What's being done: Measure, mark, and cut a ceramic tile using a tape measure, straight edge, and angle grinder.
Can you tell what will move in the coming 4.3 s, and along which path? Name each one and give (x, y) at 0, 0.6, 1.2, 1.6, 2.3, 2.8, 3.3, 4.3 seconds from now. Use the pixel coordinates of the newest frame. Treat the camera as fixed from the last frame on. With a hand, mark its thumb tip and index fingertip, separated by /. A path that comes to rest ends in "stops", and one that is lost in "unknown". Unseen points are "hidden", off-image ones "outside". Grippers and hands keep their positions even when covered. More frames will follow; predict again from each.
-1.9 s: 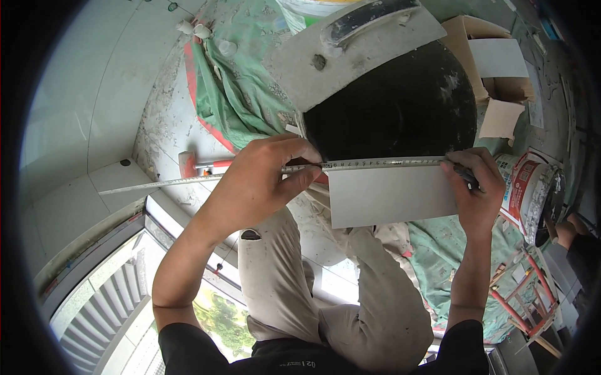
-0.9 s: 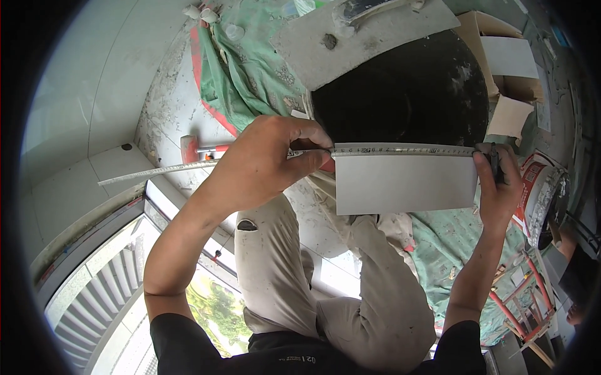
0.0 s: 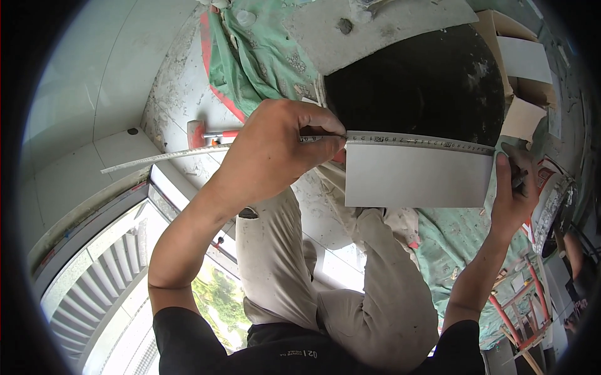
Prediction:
long metal measuring strip: (302, 139) (334, 138) (333, 138) (336, 138) (311, 139) (312, 140) (320, 139) (335, 138)
black marker pen: (516, 173) (519, 207) (516, 200) (516, 201) (521, 196) (520, 197) (519, 199) (516, 200)
left hand: (337, 146)/(337, 138) (327, 146)/(325, 143) (323, 146)/(321, 143) (326, 145)/(324, 143) (340, 149)/(337, 141) (339, 148)/(334, 141) (338, 147)/(336, 142) (327, 146)/(322, 143)
right hand: (505, 157)/(509, 151) (506, 180)/(511, 174) (501, 172)/(507, 168) (501, 172)/(507, 167) (508, 171)/(508, 164) (508, 172)/(509, 166) (506, 174)/(509, 169) (500, 171)/(506, 168)

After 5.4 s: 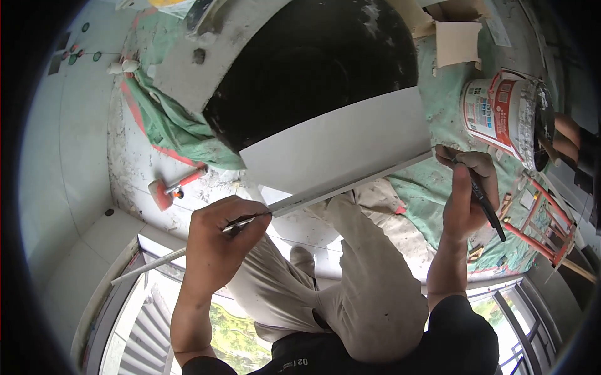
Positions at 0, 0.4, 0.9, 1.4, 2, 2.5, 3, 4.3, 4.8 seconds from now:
white rectangular ceramic tile: (340, 146) (340, 146) (340, 146) (340, 146) (340, 146) (340, 146) (340, 146) (348, 144) (357, 146)
long metal measuring strip: (261, 215) (251, 221) (251, 220) (263, 215) (267, 213) (266, 214) (264, 210) hidden (407, 174)
black marker pen: (481, 197) (479, 187) (479, 187) (474, 200) (474, 200) (474, 200) (482, 198) hidden (433, 220)
left hand: (263, 219)/(263, 213) (266, 222)/(266, 214) (267, 220)/(267, 212) (256, 223)/(257, 219) (258, 222)/(258, 216) (257, 222)/(258, 217) (254, 218)/(253, 214) (374, 188)/(394, 141) (416, 163)/(419, 103)
right hand: (461, 164)/(456, 155) (469, 163)/(463, 145) (468, 164)/(462, 147) (447, 169)/(446, 160) (442, 169)/(443, 160) (443, 170)/(443, 162) (451, 172)/(449, 167) unknown

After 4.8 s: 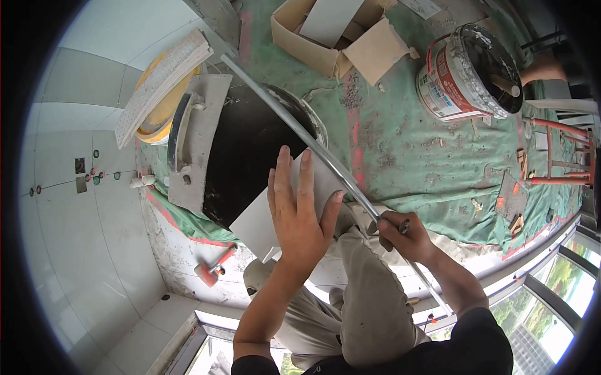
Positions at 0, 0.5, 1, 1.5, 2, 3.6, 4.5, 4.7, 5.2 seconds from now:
long metal measuring strip: (362, 200) (351, 201) (348, 199) (347, 198) (349, 196) (347, 195) (347, 189) stops
black marker pen: (404, 226) (407, 234) (398, 219) (393, 214) (392, 213) (431, 187) (373, 158) (371, 159) (367, 159)
left hand: (340, 193)/(309, 155) (346, 193)/(327, 160) (347, 194)/(325, 162) (346, 194)/(326, 161) (349, 195)/(328, 163) (347, 196)/(326, 161) (350, 193)/(326, 160) stops
right hand: (378, 225)/(380, 238) (382, 230)/(377, 243) (373, 219)/(367, 218) (369, 216)/(364, 205) (370, 216)/(364, 204) (411, 181)/(396, 174) (348, 158)/(342, 143) (346, 159)/(341, 143) (343, 158)/(336, 143)

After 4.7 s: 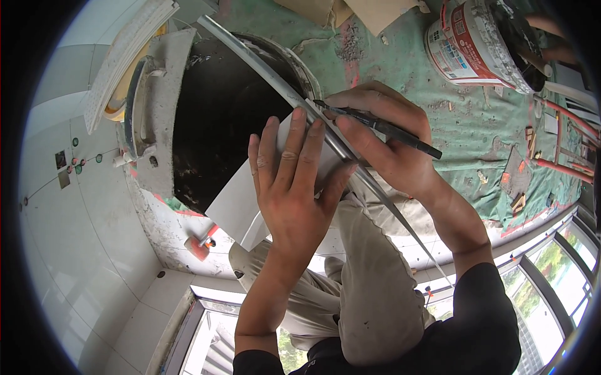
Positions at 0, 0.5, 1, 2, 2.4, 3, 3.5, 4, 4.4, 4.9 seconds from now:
white rectangular ceramic tile: (279, 174) (279, 174) (279, 174) (279, 174) (279, 174) (279, 174) (275, 175) (267, 175) (282, 165) (303, 151)
long metal measuring strip: (346, 154) (348, 155) (349, 154) (351, 154) (352, 155) (352, 155) (426, 176) (421, 148) stops
black marker pen: (380, 126) (374, 125) (400, 153) (434, 175) (419, 180) (394, 112) (448, 194) (428, 148) (498, 175) (477, 203)
left hand: (350, 167)/(319, 124) (353, 168)/(321, 128) (352, 168)/(322, 128) (350, 167)/(320, 126) (350, 167)/(319, 126) (351, 166)/(320, 125) (346, 196)/(297, 123) (293, 201)/(261, 145) (301, 184)/(284, 138) (330, 183)/(313, 119)
right hand: (346, 123)/(338, 102) (342, 122)/(332, 102) (366, 147)/(357, 130) (396, 160)/(394, 149) (383, 167)/(379, 157) (345, 109)/(342, 97) (417, 191)/(429, 192) (427, 156)/(430, 148) (500, 170)/(488, 173) (479, 198)/(469, 207)

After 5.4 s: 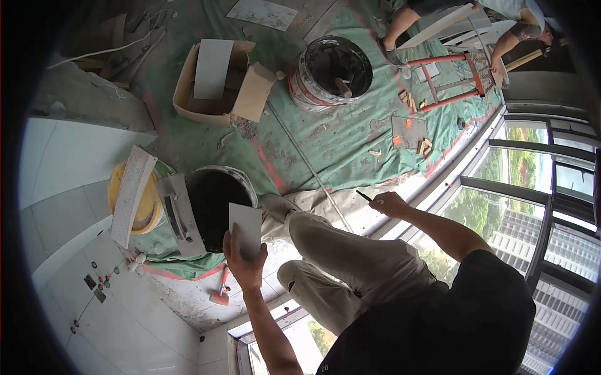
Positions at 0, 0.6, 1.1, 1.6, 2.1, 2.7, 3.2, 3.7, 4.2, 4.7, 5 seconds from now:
white rectangular ceramic tile: (245, 232) (275, 324) (356, 230) (443, 86) (402, 210) (447, 239) (443, 252) (382, 279) (403, 215) (445, 97) (458, 78)
long metal measuring strip: (311, 169) (311, 169) (311, 169) (311, 169) (311, 169) (311, 169) (327, 158) (491, 120) (520, 148) (529, 127) (521, 102)
black marker pen: (368, 199) (453, 171) (484, 96) (477, 82) hidden hidden hidden hidden hidden hidden hidden
left hand: (261, 247)/(234, 226) (287, 316)/(271, 313) (367, 255)/(334, 251) (480, 102)/(446, 71) (420, 182)/(382, 206) (457, 229)/(433, 243) (448, 244)/(430, 256) (398, 261)/(377, 274) (430, 179)/(400, 176) (470, 103)/(445, 75) (488, 101)/(465, 64)
right hand: (370, 204)/(375, 208) (451, 178)/(451, 187) (484, 96)/(483, 102) (478, 82)/(479, 87) (449, 86)/(446, 90) (337, 153)/(345, 156) (333, 183)/(337, 184) (475, 116)/(473, 126) (518, 158)/(515, 158) (524, 141)/(519, 137) (516, 107)/(510, 103)

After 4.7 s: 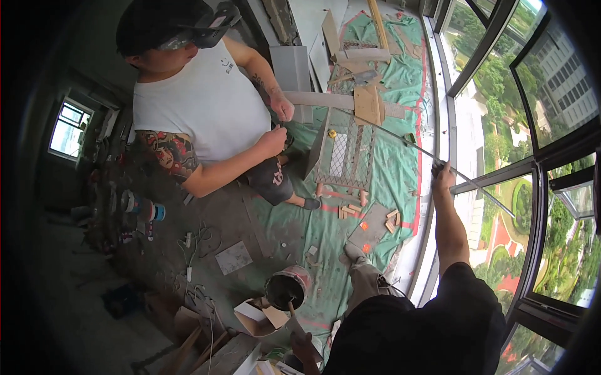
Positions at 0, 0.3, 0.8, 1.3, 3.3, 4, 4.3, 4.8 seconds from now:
white rectangular ceramic tile: (302, 335) (292, 338) (312, 348) (324, 326) (145, 234) (113, 193) (120, 186) (129, 191)
long metal measuring strip: (434, 158) (404, 131) (362, 126) (362, 126) hidden hidden hidden hidden
left hand: (310, 333)/(292, 331) (307, 340)/(286, 338) (319, 341)/(305, 345) (318, 321)/(324, 325) (143, 228)/(149, 238) (113, 188)/(113, 195) (122, 185)/(118, 188) (132, 189)/(128, 189)
right hand: (449, 160)/(440, 162) (410, 128)/(402, 129) (361, 228)/(364, 231) (317, 192)/(320, 193) (146, 163)/(150, 164) (131, 146)/(134, 147) (135, 153)/(137, 153) (147, 154)/(150, 154)

